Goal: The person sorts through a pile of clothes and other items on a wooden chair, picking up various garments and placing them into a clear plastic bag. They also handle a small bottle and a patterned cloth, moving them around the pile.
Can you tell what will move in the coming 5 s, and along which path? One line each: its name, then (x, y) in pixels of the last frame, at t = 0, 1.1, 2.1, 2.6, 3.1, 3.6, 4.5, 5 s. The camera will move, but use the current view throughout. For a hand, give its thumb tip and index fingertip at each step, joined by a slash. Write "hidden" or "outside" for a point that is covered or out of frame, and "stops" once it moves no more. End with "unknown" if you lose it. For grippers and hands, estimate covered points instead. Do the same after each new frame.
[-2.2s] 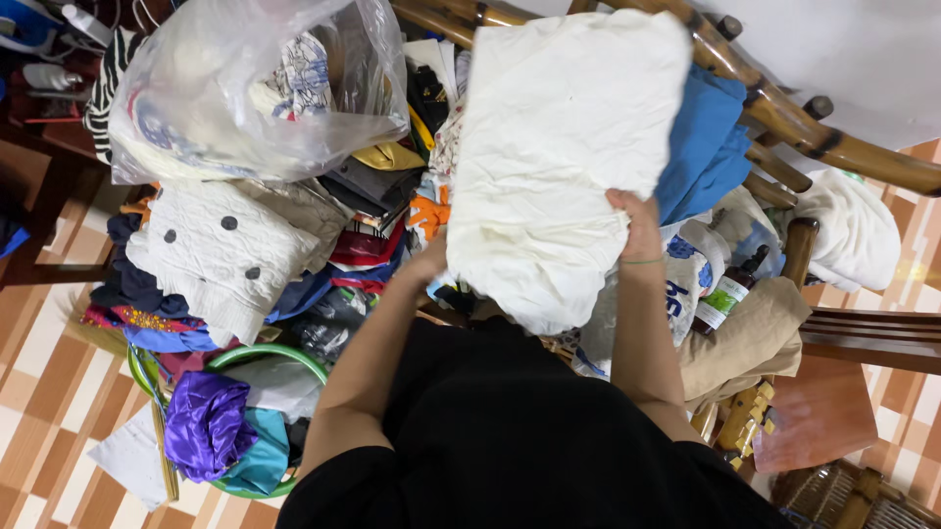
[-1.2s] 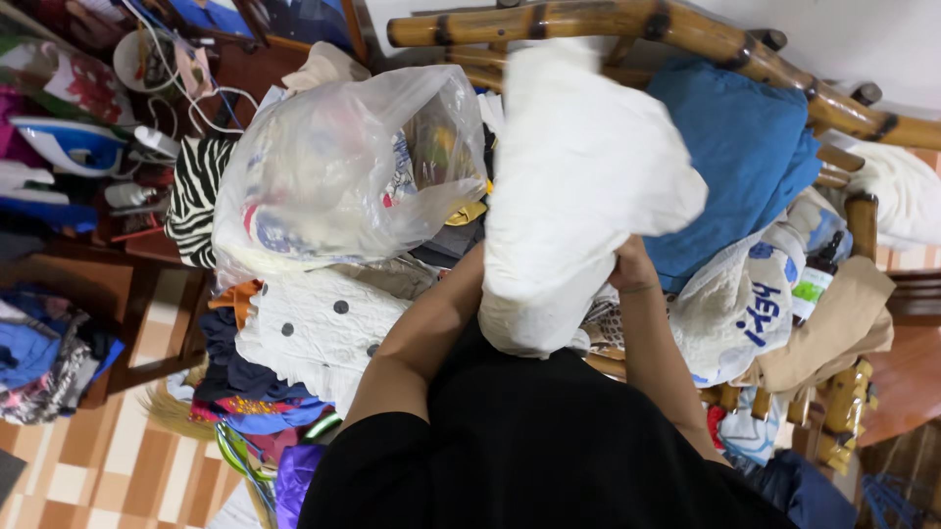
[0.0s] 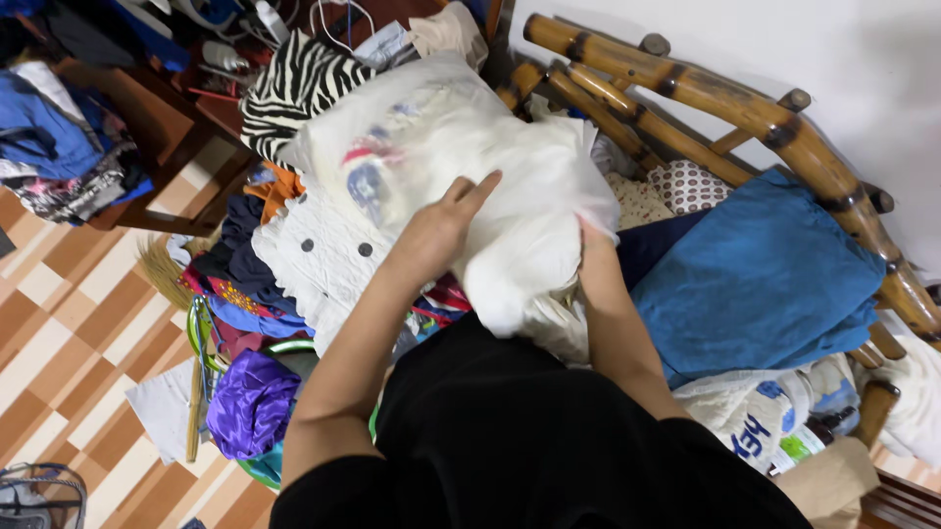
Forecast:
folded white cloth: (526, 228) (499, 159) (479, 166) (465, 166) (454, 176) (459, 160) (432, 112) (432, 112)
clear plastic bag: (448, 162) (440, 128) (451, 133) (451, 129) (445, 144) (455, 139) (456, 122) (439, 117)
left hand: (458, 224)/(491, 172) (506, 232)/(506, 224) (514, 249)/(519, 245) (514, 253)/(522, 257) (510, 293)/(516, 302) (497, 256)/(504, 263) (464, 204)/(470, 209) (453, 199)/(453, 187)
right hand: (551, 206)/(548, 197) (466, 181)/(448, 147) (421, 212)/(400, 166) (413, 218)/(391, 203) (443, 182)/(433, 113) (412, 224)/(396, 185) (481, 216)/(499, 186) (535, 237)/(548, 225)

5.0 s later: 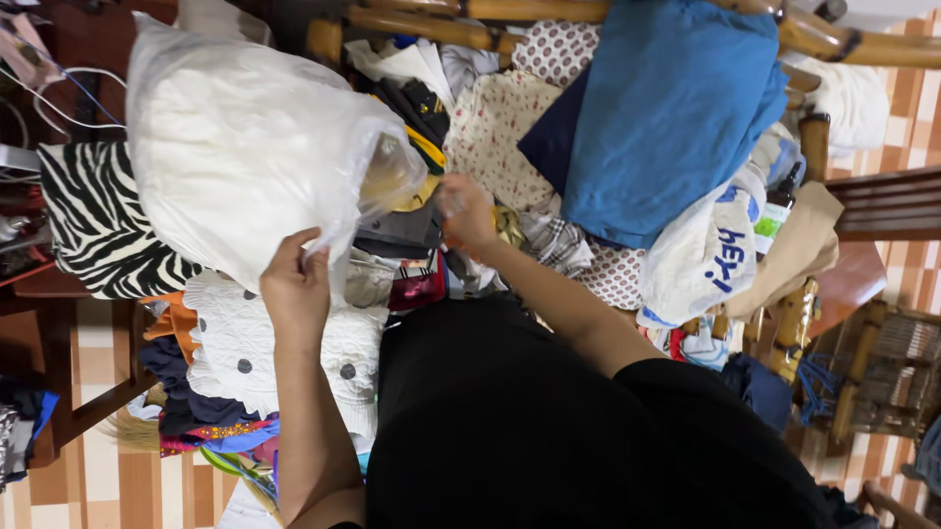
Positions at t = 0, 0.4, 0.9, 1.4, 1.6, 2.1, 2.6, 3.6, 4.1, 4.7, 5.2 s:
clear plastic bag: (268, 150) (263, 144) (248, 143) (282, 131) stops
cream cloth with red floral print: (497, 135) (497, 135) (495, 117) (623, 135) (703, 177) (605, 252) (742, 186) (823, 131) outside (832, 160) (831, 153)
brown spray bottle with green label: (773, 215) (773, 215) (773, 215) (773, 215) (773, 215) (773, 215) (773, 215) (792, 233) (838, 301) (703, 268) (677, 269)
white quilted cloth with 'hey!' print: (709, 253) (709, 253) (709, 253) (709, 253) (709, 253) (709, 253) (764, 253) (838, 319) stops
left hand: (325, 244)/(317, 231) (309, 247)/(300, 238) (306, 259)/(284, 247) (443, 225)/(435, 199) (441, 188)/(449, 160) (458, 202)/(488, 188) (551, 161)/(576, 156) (619, 93)/(606, 95) (759, 140)/(747, 157) (630, 72)/(627, 53) (629, 68)/(625, 47)
right hand: (444, 201)/(449, 183) (519, 180)/(542, 175) (507, 154)/(515, 151) (606, 141)/(574, 99) (598, 193)/(586, 136) (490, 313)/(486, 272) (755, 248)/(763, 244) (819, 202)/(836, 193) (876, 288)/(887, 275) (726, 220)/(717, 221) (672, 233)/(673, 228)

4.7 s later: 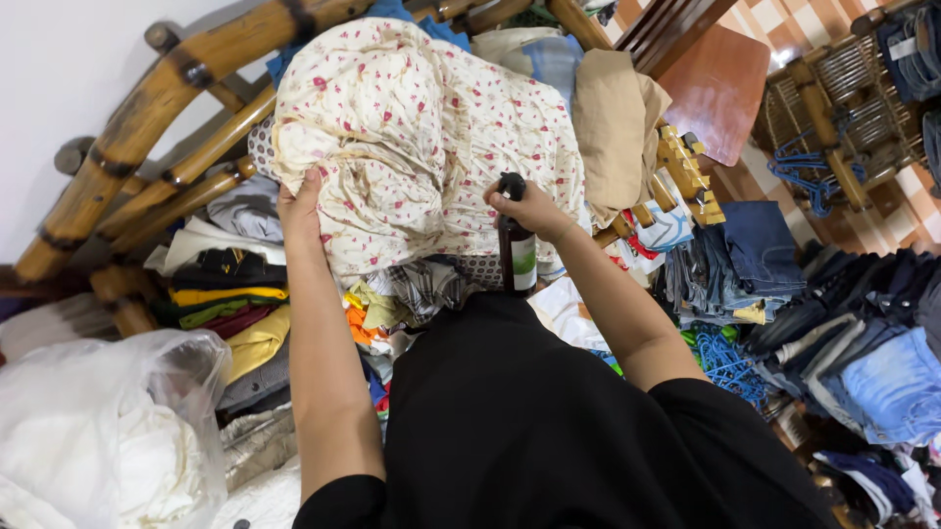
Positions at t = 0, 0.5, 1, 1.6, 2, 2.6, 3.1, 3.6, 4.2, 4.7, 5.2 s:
clear plastic bag: (110, 429) (110, 429) (110, 429) (110, 429) (110, 429) (110, 429) (110, 429) (110, 429) (110, 429) (110, 429) (154, 379)
cream cloth with red floral print: (423, 150) (422, 143) (418, 148) (420, 150) (414, 152) (468, 161) (513, 181) (510, 181) (507, 142) (383, 258) (318, 318)
brown spray bottle with green label: (518, 242) (491, 268) (555, 245) (467, 240) (548, 248) (589, 234) (592, 182) (620, 144) stops
left hand: (312, 169)/(305, 154) (311, 166)/(300, 151) (308, 173)/(297, 157) (324, 177)/(317, 163) (316, 177)/(307, 163) (428, 186)/(421, 169) (529, 226)/(526, 202) (500, 220)/(478, 196) (507, 245)/(483, 188) (415, 322)/(374, 276) (172, 444)/(130, 426)
right hand: (491, 197)/(492, 199) (455, 248)/(459, 240) (541, 192)/(548, 200) (417, 216)/(424, 205) (516, 210)/(523, 214) (579, 187)/(580, 186) (582, 125)/(603, 127) (579, 156)/(599, 143) (559, 169)/(518, 162) (434, 257)/(407, 266) (380, 294)/(348, 284)

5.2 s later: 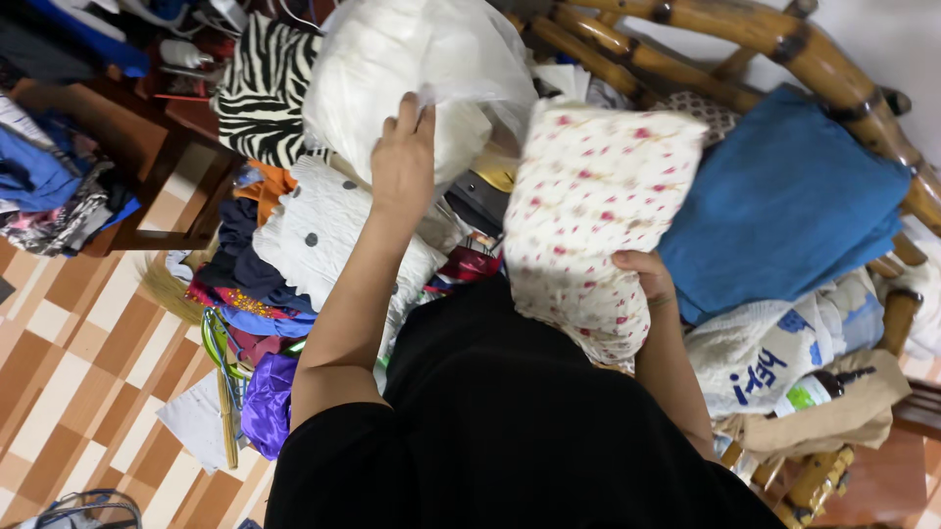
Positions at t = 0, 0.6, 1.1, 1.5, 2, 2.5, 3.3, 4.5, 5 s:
clear plastic bag: (419, 85) (392, 88) (414, 80) (500, 92) (515, 134) hidden hidden hidden hidden
cream cloth with red floral print: (595, 220) (509, 153) (460, 98) (461, 118) (415, 129) hidden hidden hidden hidden
white quilted cloth with 'hey!' print: (750, 360) (750, 360) (750, 360) (750, 360) (750, 360) (750, 360) (807, 394) (834, 414) (849, 424)
left hand: (420, 143)/(428, 102) (428, 162)/(443, 113) (431, 173)/(428, 159) (462, 238)/(467, 234) (453, 205)/(448, 197) (586, 234)/(600, 194) (679, 355)/(706, 332) (672, 357)/(700, 339) (673, 357)/(699, 341)
right hand: (619, 260)/(597, 221) (504, 148)/(476, 137) (462, 131)/(443, 129) (429, 133)/(414, 127) (473, 202)/(469, 178) (656, 342)/(651, 320) (741, 470)/(741, 453) stops

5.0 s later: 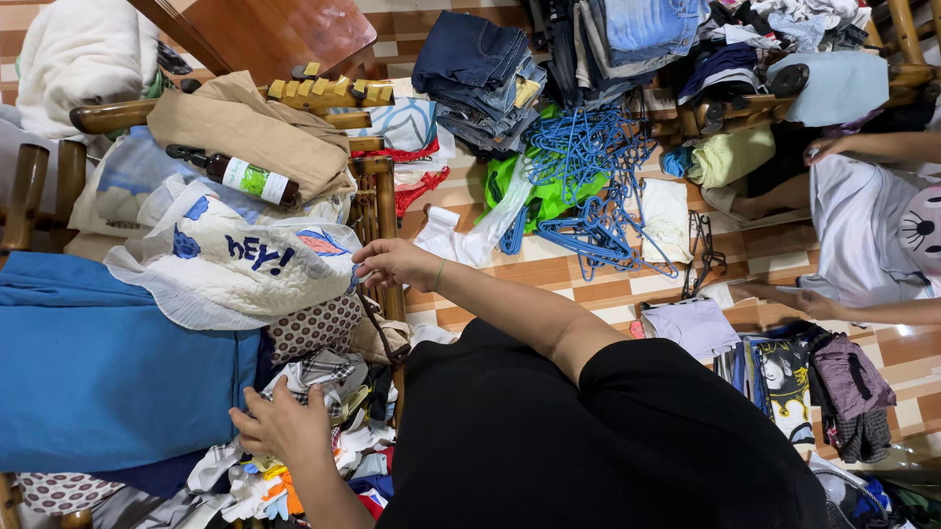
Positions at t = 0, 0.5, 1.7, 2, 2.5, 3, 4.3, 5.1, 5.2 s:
white quilted cloth with 'hey!' print: (238, 257) (238, 248) (259, 256) stops
left hand: (316, 390)/(284, 381) (317, 390)/(283, 381) (340, 379)/(308, 363) (341, 384)/(310, 370) (339, 385)/(308, 371) (344, 382)/(311, 368) (346, 380)/(315, 364) stops
right hand: (368, 261)/(357, 260) (367, 261)/(356, 260) (571, 165)/(601, 125) (566, 160)/(595, 122) (563, 165)/(595, 127) (566, 174)/(596, 140) (626, 81)/(680, 31) (611, 104)/(638, 77) (611, 104)/(618, 82)

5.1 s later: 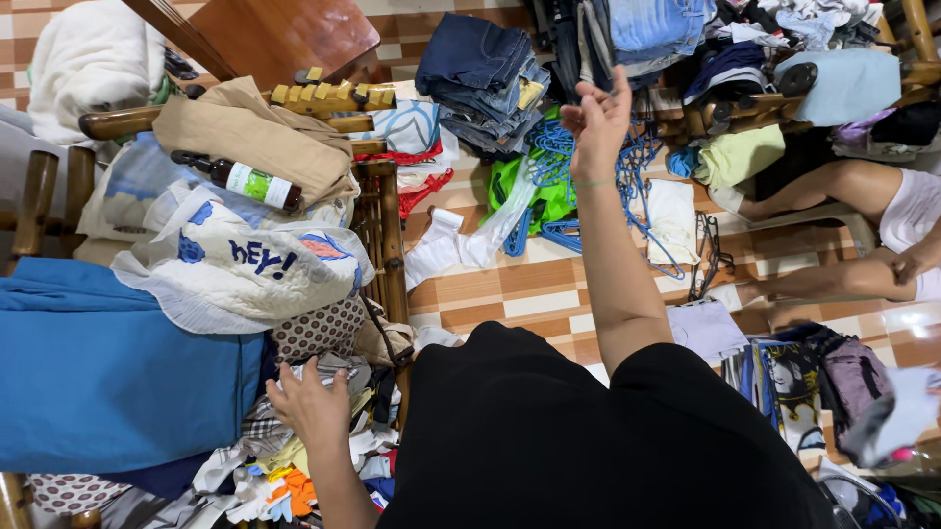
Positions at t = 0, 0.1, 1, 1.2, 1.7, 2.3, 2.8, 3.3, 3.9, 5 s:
left hand: (342, 375)/(313, 362) (343, 375)/(314, 362) (343, 374)/(313, 361) (343, 376)/(313, 362) (343, 375)/(312, 363) (339, 382)/(307, 373) (338, 389)/(306, 383) (361, 416)/(327, 425) outside outside
right hand: (592, 97)/(618, 70) (592, 97)/(598, 76) (549, 127)/(564, 91) (525, 140)/(524, 112) (559, 107)/(616, 57) (512, 108)/(514, 86) (499, 27)/outside (362, 198)/(348, 138) (299, 281)/(300, 233) outside

